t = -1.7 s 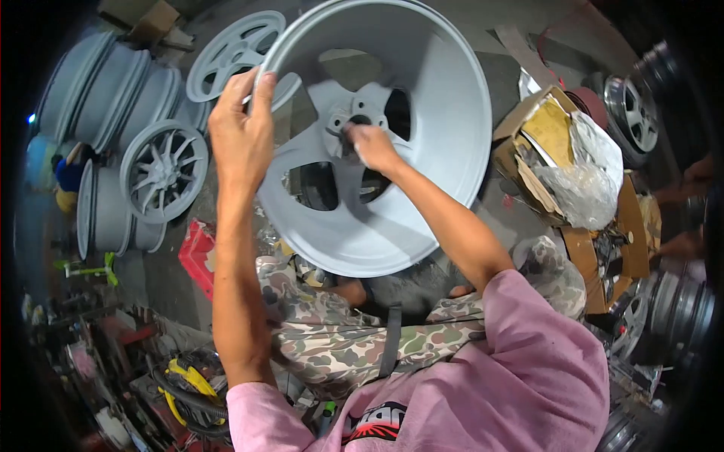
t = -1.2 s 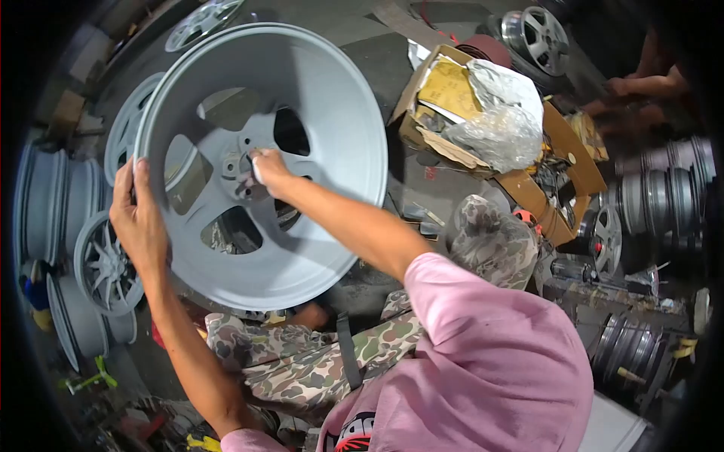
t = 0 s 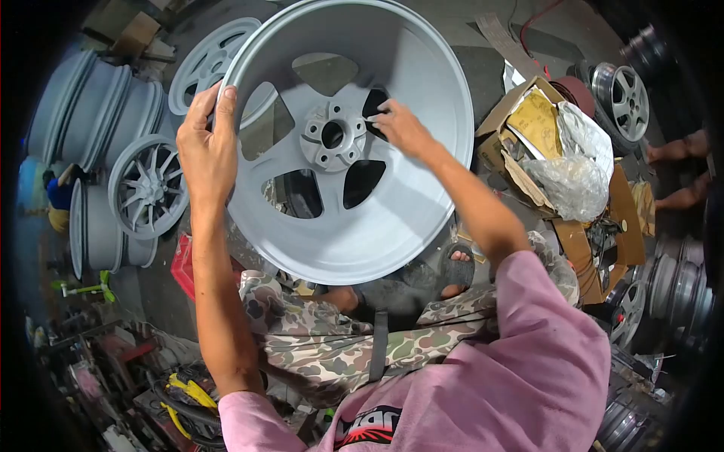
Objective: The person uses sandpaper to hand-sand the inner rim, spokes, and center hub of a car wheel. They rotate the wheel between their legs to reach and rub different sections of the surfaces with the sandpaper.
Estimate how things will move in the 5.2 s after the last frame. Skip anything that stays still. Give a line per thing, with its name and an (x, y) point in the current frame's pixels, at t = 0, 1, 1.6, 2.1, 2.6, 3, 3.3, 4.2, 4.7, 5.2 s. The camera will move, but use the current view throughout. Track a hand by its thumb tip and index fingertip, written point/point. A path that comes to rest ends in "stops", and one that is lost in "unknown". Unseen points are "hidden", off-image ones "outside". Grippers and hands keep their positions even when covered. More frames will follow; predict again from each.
large gray five-spoke car wheel: (342, 140) (336, 144) (330, 147) (326, 150) (321, 153) (319, 151) (315, 150) (320, 135) (320, 130) (314, 133)
small piece of sandpaper: (374, 120) (364, 136) (388, 160) (341, 174) (314, 156) (331, 99) (285, 152) (354, 89) (372, 83) (299, 70)
left hand: (231, 90)/(227, 85) (213, 92)/(207, 90) (214, 93)/(211, 90) (217, 89)/(214, 86) (221, 92)/(219, 85) (223, 91)/(222, 84) (222, 92)/(219, 84) stops
right hand: (374, 122)/(367, 114) (371, 149)/(361, 135) (392, 165)/(381, 155) (358, 184)/(341, 167) (324, 175)/(314, 157) (320, 122)/(323, 116) (301, 159)/(302, 156) (359, 99)/(356, 94) (365, 87)/(365, 85) (312, 80)/(307, 73)

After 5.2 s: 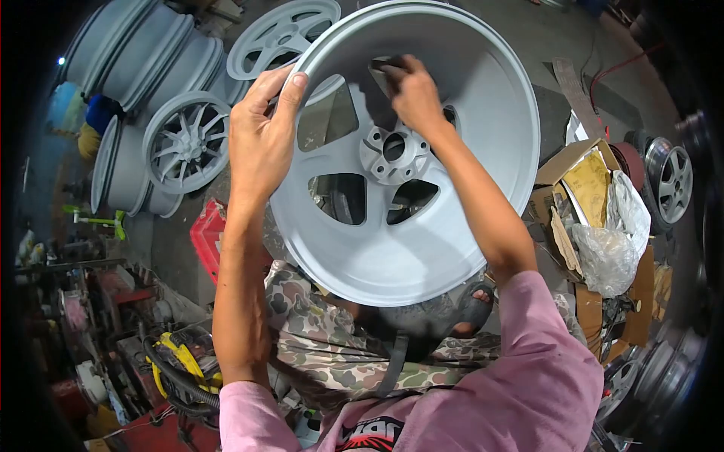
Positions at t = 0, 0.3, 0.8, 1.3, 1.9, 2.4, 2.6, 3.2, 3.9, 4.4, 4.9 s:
large gray five-spoke car wheel: (399, 153) (399, 153) (396, 159) (393, 162) (394, 166) (396, 169) (394, 169) (391, 173) (393, 179) stops
small piece of sandpaper: (382, 70) (394, 105) (374, 68) (332, 141) (311, 168) (305, 175) (341, 170) (376, 212) (378, 204) (379, 225) (391, 214)
right hand: (394, 86)/(390, 76) (393, 104)/(384, 95) (373, 91)/(371, 83) (345, 160)/(341, 149) (326, 185)/(321, 172) (325, 193)/(316, 181) (351, 196)/(346, 183) (387, 223)/(379, 211) (388, 219)/(378, 206) (390, 232)/(382, 222) (396, 225)/(390, 218)

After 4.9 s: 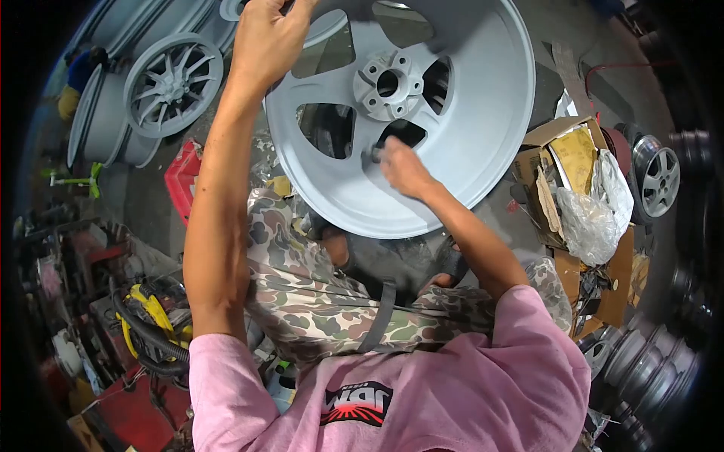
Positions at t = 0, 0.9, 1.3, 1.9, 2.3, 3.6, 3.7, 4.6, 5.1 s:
large gray five-spoke car wheel: (396, 99) (402, 101) (407, 96) (418, 85) (417, 80) (394, 98) (399, 101) (404, 98) (408, 98)
small piece of sandpaper: (379, 153) (369, 169) (309, 141) (315, 52) (424, 16) (436, 135) (376, 169) (416, 152) (423, 129)
right hand: (384, 165)/(377, 158) (372, 173)/(365, 168) (322, 150)/(322, 147) (303, 69)/(300, 71) (418, 14)/(416, 15) (429, 149)/(431, 151) (384, 172)/(384, 171) (419, 158)/(413, 158) (419, 132)/(417, 128)

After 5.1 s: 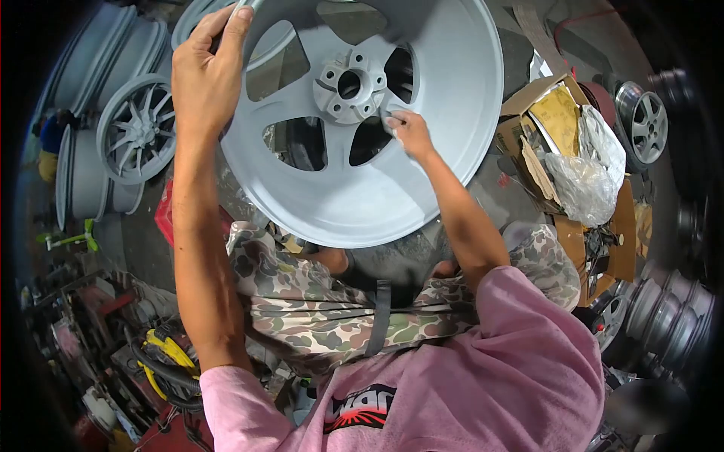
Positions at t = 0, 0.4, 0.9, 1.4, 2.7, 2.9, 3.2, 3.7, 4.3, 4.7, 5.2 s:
large gray five-spoke car wheel: (358, 102) (359, 101) (363, 102) (360, 101) (351, 103) (354, 101) (360, 93) (365, 87) (365, 89) (360, 89) (357, 87)
small piece of sandpaper: (393, 121) (396, 110) (391, 99) (396, 103) (369, 129) (344, 163) (352, 155) (395, 49) (393, 61) (404, 40) (390, 39)
right hand: (389, 125)/(386, 121) (389, 118)/(393, 114) (387, 114)/(391, 100) (394, 116)/(395, 110) (369, 142)/(369, 135) (356, 169)/(349, 159) (359, 166)/(354, 157) (395, 59)/(394, 52) (393, 50)/(395, 51) (395, 48)/(392, 48) (388, 41)/(388, 41)

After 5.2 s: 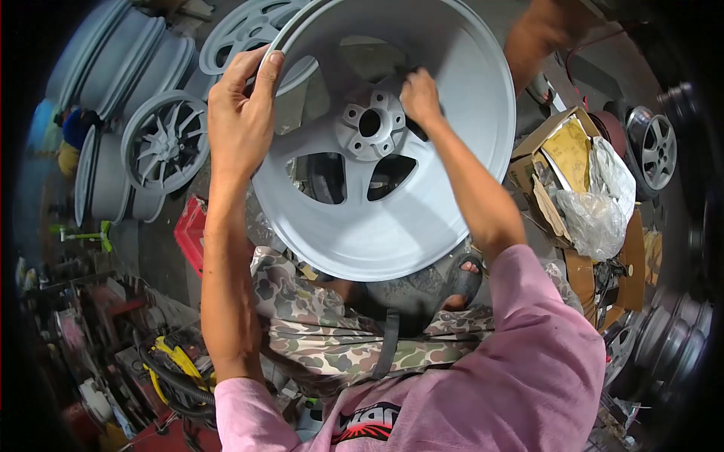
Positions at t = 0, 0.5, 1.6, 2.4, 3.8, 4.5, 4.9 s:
small piece of sandpaper: (409, 77) (399, 108) (404, 86) (388, 84) (428, 74) (408, 98) (393, 77)
left hand: (279, 54)/(277, 49) (268, 54)/(267, 52) (263, 54)/(264, 53) (266, 53)/(264, 51) (270, 54)/(269, 53) stops
right hand: (408, 79)/(408, 79) (399, 114)/(396, 110) (408, 90)/(399, 81) (403, 86)/(397, 79) (422, 76)/(425, 69) (411, 91)/(410, 89) (388, 79)/(385, 72)

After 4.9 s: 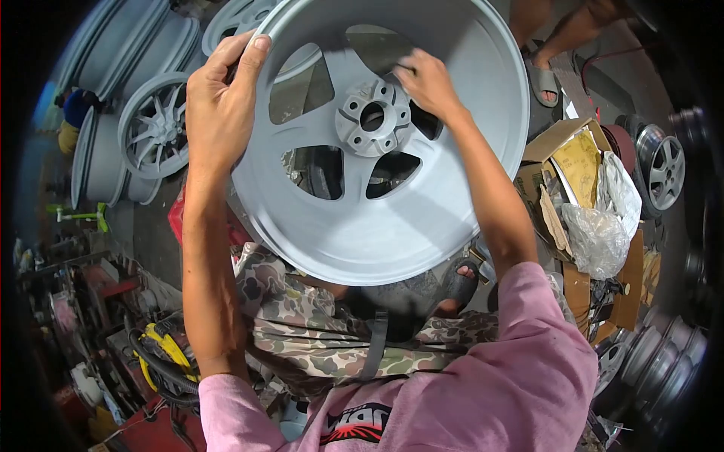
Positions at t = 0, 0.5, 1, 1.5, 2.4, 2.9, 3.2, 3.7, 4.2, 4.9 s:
large gray five-spoke car wheel: (379, 129) (373, 132) (373, 130) (375, 132) (369, 138) (364, 139) (367, 138) (375, 137) (371, 137) (377, 144)
small piece of sandpaper: (402, 70) (363, 45) (342, 59) (338, 61) (290, 146) (281, 141) (281, 143) (273, 133) (332, 137) (435, 144)
right hand: (396, 72)/(393, 64) (368, 61)/(358, 52) (352, 67)/(345, 59) (336, 75)/(333, 72) (300, 158)/(296, 153) (293, 162)/(285, 152) (290, 157)/(283, 147) (291, 156)/(276, 136) (344, 162)/(340, 158) (430, 135)/(428, 137)

